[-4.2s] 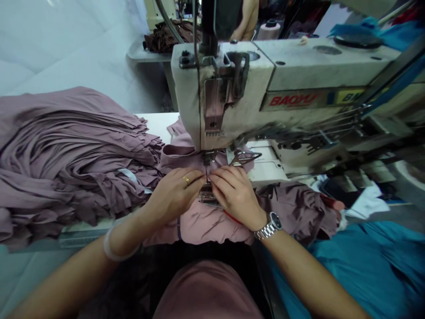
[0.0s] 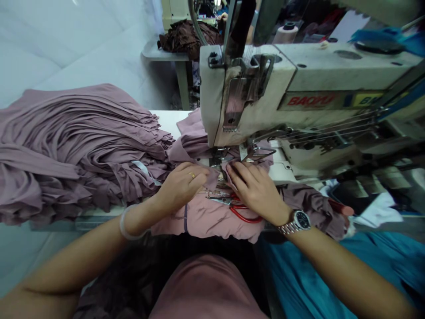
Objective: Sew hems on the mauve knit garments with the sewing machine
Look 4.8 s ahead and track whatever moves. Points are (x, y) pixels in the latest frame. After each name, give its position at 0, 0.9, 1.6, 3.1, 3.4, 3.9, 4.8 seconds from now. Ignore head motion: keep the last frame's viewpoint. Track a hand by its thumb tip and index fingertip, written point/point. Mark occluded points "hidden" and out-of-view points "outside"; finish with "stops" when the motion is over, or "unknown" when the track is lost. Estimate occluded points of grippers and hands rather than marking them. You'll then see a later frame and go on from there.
mauve knit garment piece: (195, 149) (195, 150) (194, 150) (193, 148) (192, 149) (193, 149) (188, 138)
left hand: (205, 181)/(205, 183) (210, 184)/(218, 170) (209, 186)/(218, 171) (208, 174)/(216, 168) (207, 176)/(215, 167) (209, 175)/(216, 167) (133, 101)/(127, 100)
right hand: (235, 183)/(227, 168) (226, 186)/(222, 170) (223, 188)/(219, 172) (225, 173)/(217, 165) (226, 174)/(217, 165) (225, 177)/(217, 166) unknown

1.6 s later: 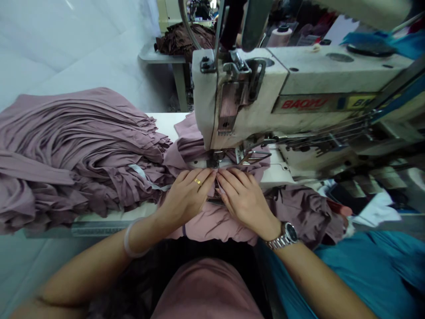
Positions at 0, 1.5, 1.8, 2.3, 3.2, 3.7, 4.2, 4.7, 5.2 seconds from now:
mauve knit garment piece: (192, 152) (190, 151) (190, 152) (191, 151) (185, 140) hidden hidden hidden hidden
mauve knit garment piece: hidden hidden hidden hidden (50, 103) (186, 105) (192, 141) (197, 154) (198, 153)
left hand: (206, 189)/(216, 174) (206, 178)/(213, 170) (204, 179)/(212, 170) (206, 178)/(213, 170) (129, 105)/(123, 104) (181, 101)/(175, 99) (156, 147)/(157, 145) (151, 169)/(149, 171) (148, 195)/(145, 195)
right hand: (220, 191)/(217, 175) (222, 176)/(215, 168) (223, 177)/(215, 168) (223, 180)/(215, 168) unknown

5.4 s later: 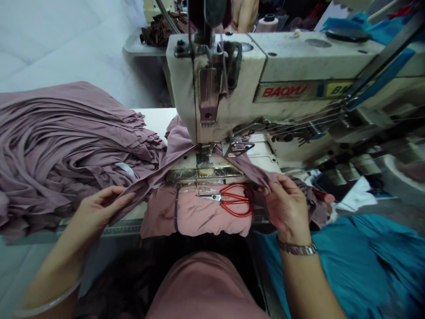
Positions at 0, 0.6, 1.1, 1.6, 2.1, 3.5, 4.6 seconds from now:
left hand: (135, 195)/(130, 194) (59, 128)/(74, 136) (198, 183)/(205, 172) (193, 179)/(211, 169) (184, 181)/(195, 168) (193, 184)/(203, 169) (197, 182)/(202, 174)
right hand: (269, 180)/(271, 175) (329, 158)/(324, 156) (215, 187)/(211, 169) (225, 185)/(216, 180) (218, 182)/(209, 168) (212, 187)/(205, 175) (210, 180)/(204, 172)

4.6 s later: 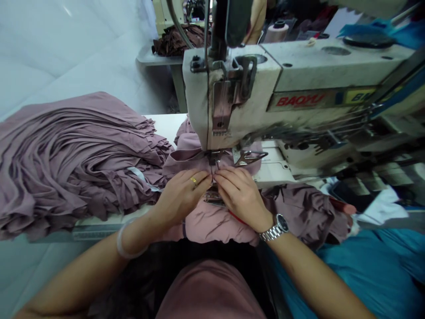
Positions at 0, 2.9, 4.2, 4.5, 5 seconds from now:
mauve knit garment piece: hidden (183, 136) (189, 151) (187, 151) (186, 149)
left hand: (206, 188)/(212, 180) (132, 144)/(141, 130) (203, 188)/(211, 179) (205, 190)/(208, 187) (204, 189)/(212, 177)

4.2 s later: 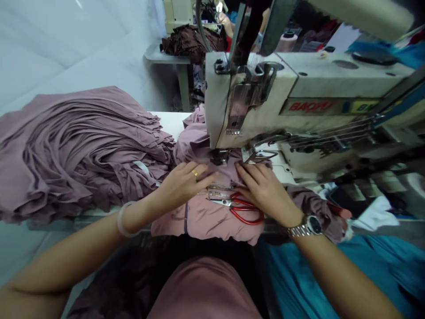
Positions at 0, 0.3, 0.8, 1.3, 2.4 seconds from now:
left hand: (207, 185)/(216, 176) (210, 187)/(212, 185) (209, 186)/(216, 175) stops
right hand: (236, 188)/(233, 167) (243, 190)/(232, 177) (231, 190)/(224, 175) (226, 191)/(220, 182) (224, 185)/(217, 171)

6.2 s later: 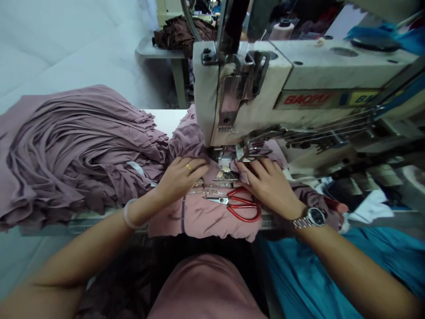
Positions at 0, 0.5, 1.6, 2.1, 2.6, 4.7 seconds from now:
mauve knit garment piece: (191, 144) (190, 146) (190, 146) (190, 146) (190, 146) (188, 136)
left hand: (203, 177)/(213, 171) (206, 182)/(213, 178) (207, 185)/(215, 171) (206, 186)/(215, 171) (205, 181)/(212, 168) (140, 134)/(137, 128)
right hand: (241, 182)/(234, 162) (231, 189)/(225, 171) (224, 190)/(219, 180) (222, 188)/(217, 173) (217, 182)/(214, 166) (240, 153)/(240, 156)

